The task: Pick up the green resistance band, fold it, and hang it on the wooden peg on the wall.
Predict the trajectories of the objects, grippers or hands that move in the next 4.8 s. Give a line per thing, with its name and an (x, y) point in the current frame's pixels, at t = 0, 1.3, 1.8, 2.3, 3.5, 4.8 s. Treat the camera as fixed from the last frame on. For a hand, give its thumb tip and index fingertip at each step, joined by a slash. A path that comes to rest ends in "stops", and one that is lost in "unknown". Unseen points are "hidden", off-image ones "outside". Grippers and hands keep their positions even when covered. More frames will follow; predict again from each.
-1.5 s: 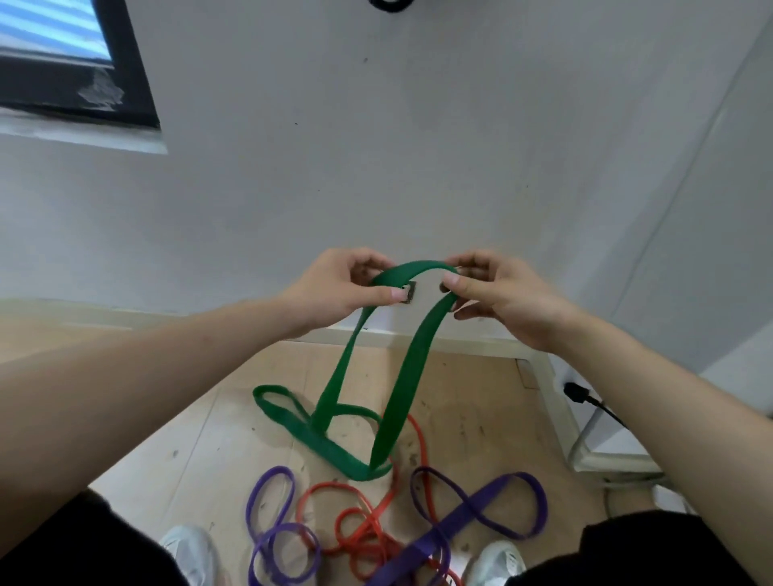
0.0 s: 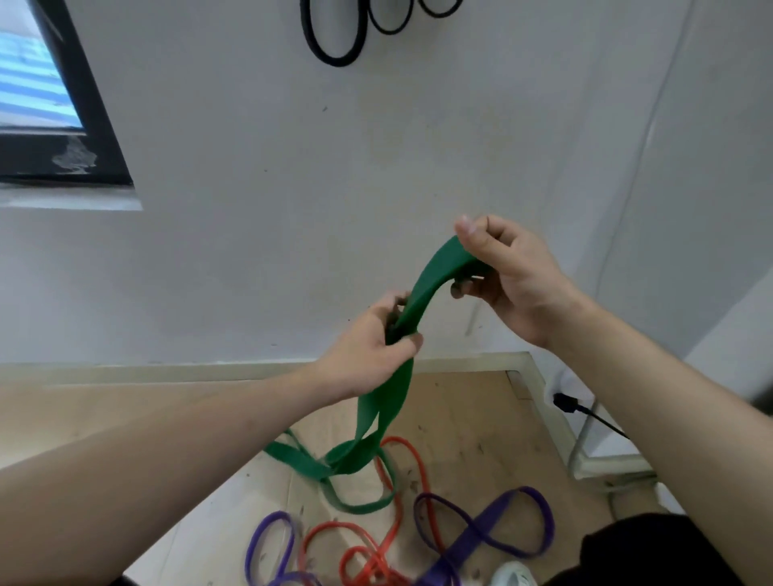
green resistance band: (389, 387) (378, 374) (356, 390) (358, 390) (366, 374) (380, 309)
left hand: (422, 334)/(423, 308) (409, 342)/(410, 324) (394, 359)/(398, 335) (388, 364)/(383, 335) (416, 322)/(401, 307) (388, 336)/(392, 323)
right hand: (449, 229)/(470, 251) (480, 282)/(483, 292) (398, 361)/(388, 309) (410, 330)/(405, 314) (408, 317)/(416, 240) (456, 187)/(462, 191)

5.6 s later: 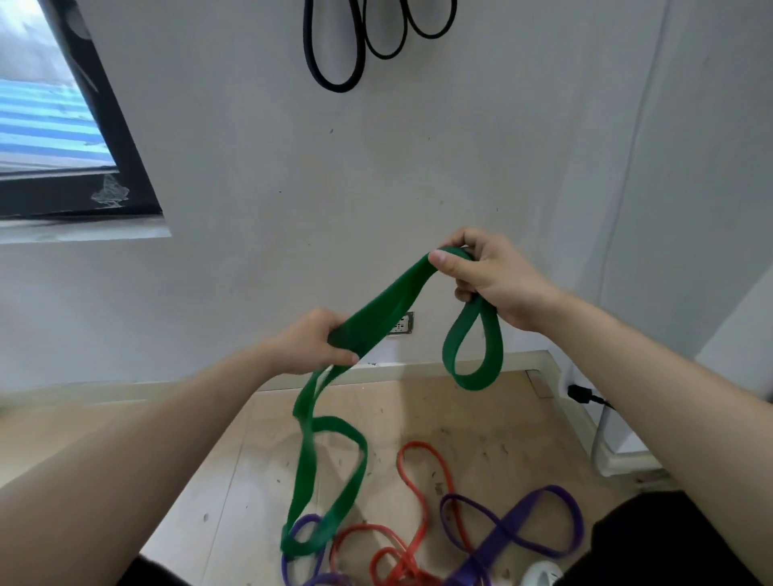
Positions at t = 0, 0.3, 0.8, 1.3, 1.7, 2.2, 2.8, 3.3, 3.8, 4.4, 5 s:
green resistance band: (368, 326) (425, 358) (414, 352) (391, 358) (380, 369) (381, 368) (362, 340) (371, 374) (396, 355) (383, 372) (389, 370)
left hand: (356, 359)/(354, 351) (376, 359)/(376, 340) (407, 334)/(425, 318) (412, 334)/(410, 317) (416, 331)/(423, 307) (408, 343)/(397, 327) (396, 287)/(404, 269) (389, 341)/(401, 322) (401, 322)/(409, 306) (415, 318)/(416, 283) (410, 348)/(412, 312)
right hand: (432, 256)/(437, 261) (427, 264)/(434, 271) (431, 282)/(433, 280) (453, 268)/(447, 276) (417, 335)/(407, 307) (431, 281)/(425, 261) (442, 340)/(430, 313) (410, 313)/(410, 299) (477, 254)/(470, 248) (440, 352)/(427, 336) (439, 285)/(434, 270)

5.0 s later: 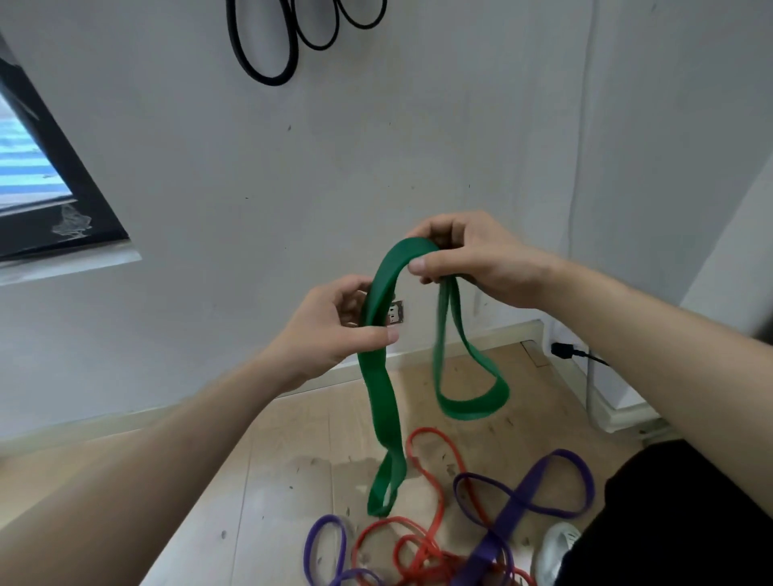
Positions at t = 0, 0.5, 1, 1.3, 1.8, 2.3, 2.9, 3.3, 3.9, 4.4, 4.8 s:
green resistance band: (376, 362) (384, 378) (375, 389) (377, 373) (359, 384) (365, 381) (398, 336) (392, 304) (373, 322) (385, 305) (386, 301)
left hand: (395, 338)/(392, 301) (409, 344)/(408, 282) (396, 347)/(388, 310) (398, 349)/(396, 321) (376, 345)/(394, 304) (375, 343)/(397, 291) (401, 358)/(402, 324) (405, 327)/(401, 281) (389, 345)/(389, 322) (381, 332)/(392, 317) (376, 320)/(393, 259)
right hand: (413, 270)/(406, 256) (419, 345)/(397, 315) (407, 311)/(398, 294) (424, 284)/(413, 270) (447, 287)/(435, 276) (407, 318)/(392, 305) (431, 296)/(423, 297) (447, 342)/(431, 332) (407, 270)/(397, 264) (441, 244)/(435, 248) (452, 249)/(443, 260)

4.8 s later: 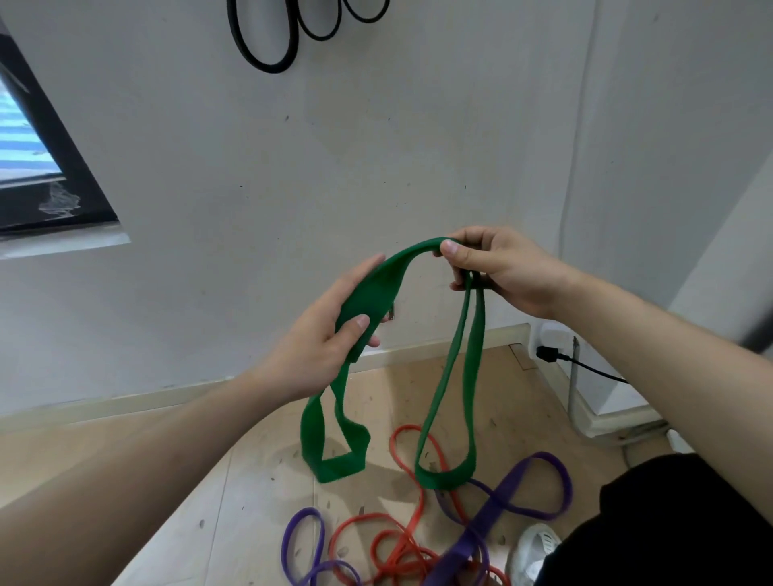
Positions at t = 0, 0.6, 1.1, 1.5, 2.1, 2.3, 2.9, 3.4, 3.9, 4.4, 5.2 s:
green resistance band: (374, 296) (386, 281) (342, 364) (365, 321) (385, 296) (379, 304) (374, 280) (401, 360) (410, 371) (412, 380) (421, 386)
left hand: (363, 314)/(383, 255) (366, 334)/(375, 285) (378, 329)/(382, 284) (372, 343)/(367, 288) (348, 325)/(364, 288) (356, 332)/(369, 290) (372, 316)/(352, 280) (375, 323)/(365, 298) (368, 316)/(370, 272) (378, 335)/(393, 296) (382, 323)/(385, 299)
right hand: (442, 248)/(433, 258) (432, 273)/(423, 280) (381, 334)/(373, 313) (390, 295)/(379, 286) (420, 328)/(404, 320) (398, 333)/(388, 319) (394, 286)/(394, 267) (381, 322)/(371, 303) (404, 276)/(396, 261) (383, 334)/(368, 309) (377, 338)/(376, 329)

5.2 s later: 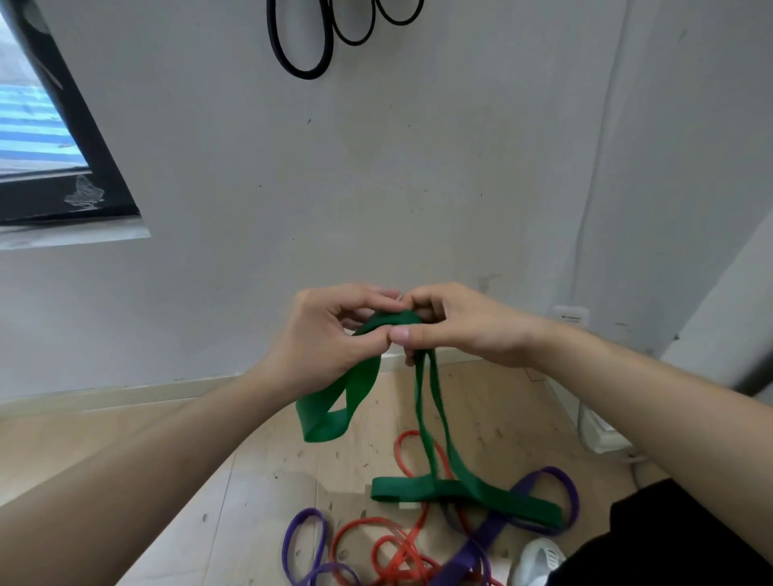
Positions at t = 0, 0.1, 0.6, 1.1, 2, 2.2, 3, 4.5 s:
green resistance band: (435, 393) (424, 388) (462, 390) (483, 372) (450, 393) (430, 395) (343, 319) (331, 270)
left hand: (399, 327)/(402, 304) (398, 330)/(396, 305) (360, 387)/(371, 354) (312, 306)/(321, 276) (416, 355)/(399, 351) (402, 346)/(398, 336) (272, 382)/(266, 365) (292, 339)/(297, 320)
right hand: (393, 342)/(392, 333) (391, 331)/(393, 330) (431, 283)/(430, 288) (446, 317)/(443, 317) (428, 364)/(417, 348) (414, 377)/(409, 362) (387, 328)/(380, 303) (364, 274)/(356, 261)

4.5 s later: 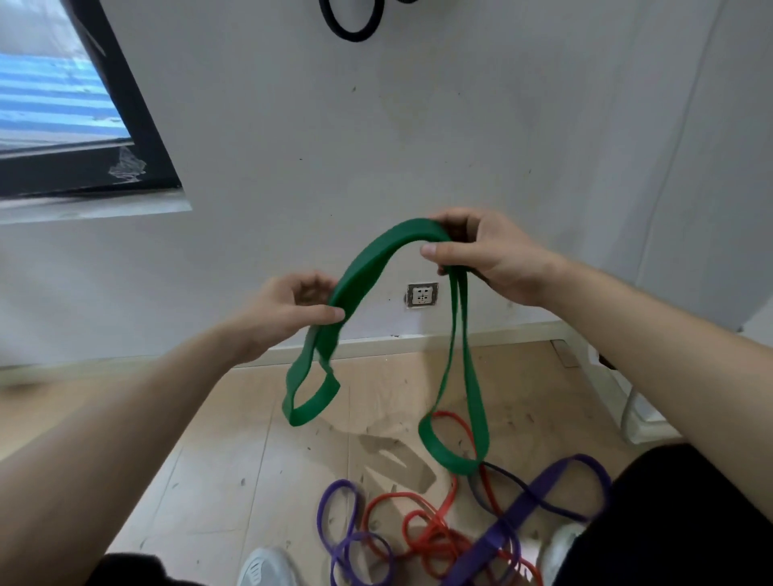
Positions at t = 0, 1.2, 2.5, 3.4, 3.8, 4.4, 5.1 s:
green resistance band: (384, 248) (369, 321) (489, 293) (437, 294) (414, 300) (440, 282) (419, 286)
left hand: (342, 317)/(345, 298) (383, 275)/(383, 257) (489, 325)/(484, 307) (445, 312)/(451, 298) (436, 342)/(431, 309) (432, 305)/(431, 278) (429, 308)/(421, 280)
right hand: (422, 252)/(412, 238) (400, 257)/(381, 214) (587, 194)/(580, 175) (441, 323)/(432, 288) (434, 294)/(431, 276) (495, 315)/(486, 295) (430, 302)/(420, 282)

